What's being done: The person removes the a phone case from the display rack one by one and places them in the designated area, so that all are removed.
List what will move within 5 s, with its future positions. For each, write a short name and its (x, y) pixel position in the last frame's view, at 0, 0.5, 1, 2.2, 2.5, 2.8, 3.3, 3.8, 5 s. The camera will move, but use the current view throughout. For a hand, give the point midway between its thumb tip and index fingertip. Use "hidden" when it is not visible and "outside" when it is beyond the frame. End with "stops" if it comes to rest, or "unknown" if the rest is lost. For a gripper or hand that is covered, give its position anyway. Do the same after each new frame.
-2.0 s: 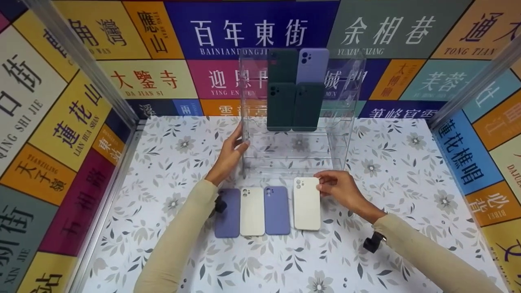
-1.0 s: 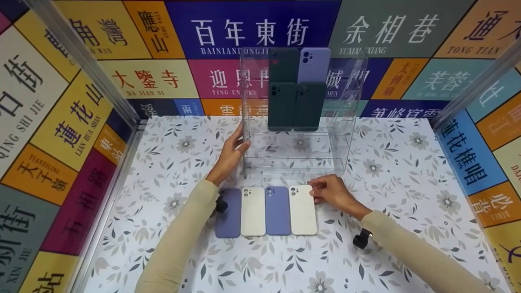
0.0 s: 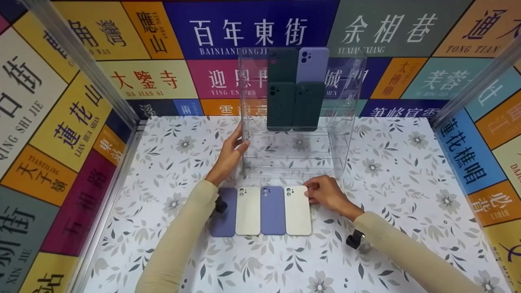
dark green phone case: (308, 107) (308, 107) (308, 107) (308, 107) (308, 107) (308, 107) (309, 106) (309, 106) (318, 98)
right hand: (309, 186) (314, 181) (329, 163) (342, 115) (337, 102) (331, 96) (328, 89) (326, 86) (338, 83)

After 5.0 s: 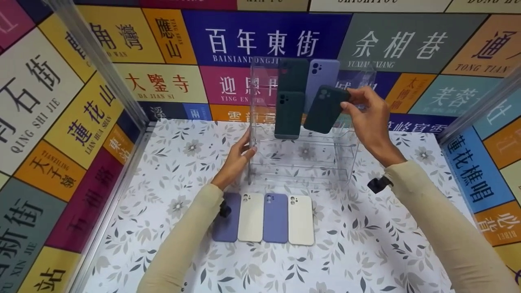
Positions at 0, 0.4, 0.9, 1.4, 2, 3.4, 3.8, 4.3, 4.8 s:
dark green phone case: (326, 109) (326, 123) (323, 146) (325, 162) (330, 182) (331, 219) (328, 220) stops
right hand: (348, 95) (349, 109) (343, 131) (343, 147) (347, 164) (345, 193) (341, 195) (338, 197) (338, 198)

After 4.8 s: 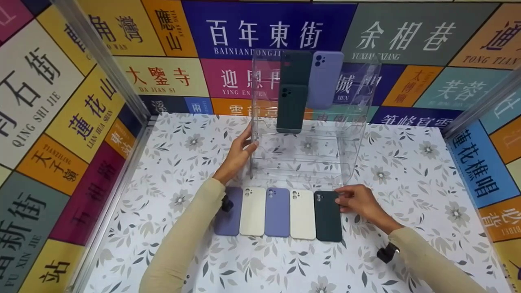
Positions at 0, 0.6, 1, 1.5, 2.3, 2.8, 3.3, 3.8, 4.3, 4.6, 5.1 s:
right hand: (340, 192) (340, 191) (344, 181) (347, 166) (343, 132) (332, 114) (318, 98) (309, 90) (308, 91) (308, 94) (311, 95)

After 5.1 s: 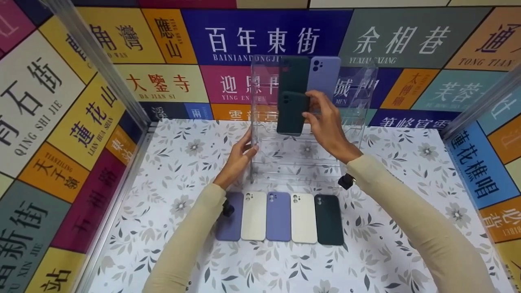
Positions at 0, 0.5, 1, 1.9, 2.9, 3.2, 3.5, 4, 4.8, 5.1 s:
dark green phone case: (292, 113) (306, 115) (313, 141) (326, 173) (349, 199) (355, 209) (356, 217) (354, 219) (351, 219) (349, 220)
right hand: (309, 100) (325, 102) (331, 128) (343, 159) (367, 181) (370, 188) (368, 194) (367, 197) (362, 199) (362, 197)

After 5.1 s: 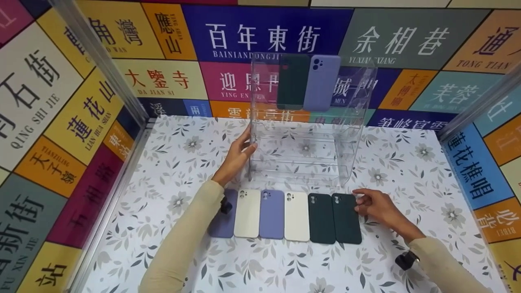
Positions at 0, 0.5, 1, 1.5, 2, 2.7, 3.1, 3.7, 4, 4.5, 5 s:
lavender phone case: (322, 83) (322, 83) (322, 83) (322, 83) (322, 83) (322, 83) (322, 83) (321, 83) (320, 83) (322, 85) (330, 76)
right hand: (359, 196) (375, 167) (379, 149) (385, 124) (387, 97) (369, 78) (355, 73) (342, 63) (340, 63) (341, 66) (354, 60)

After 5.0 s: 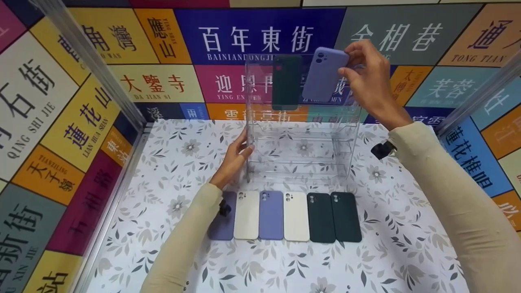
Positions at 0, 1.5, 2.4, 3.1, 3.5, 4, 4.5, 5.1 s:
lavender phone case: (325, 75) (353, 127) (370, 150) (375, 171) (375, 186) (374, 204) (374, 217) (372, 218)
right hand: (348, 59) (376, 112) (396, 136) (397, 155) (395, 166) (390, 180) (384, 192) (382, 193)

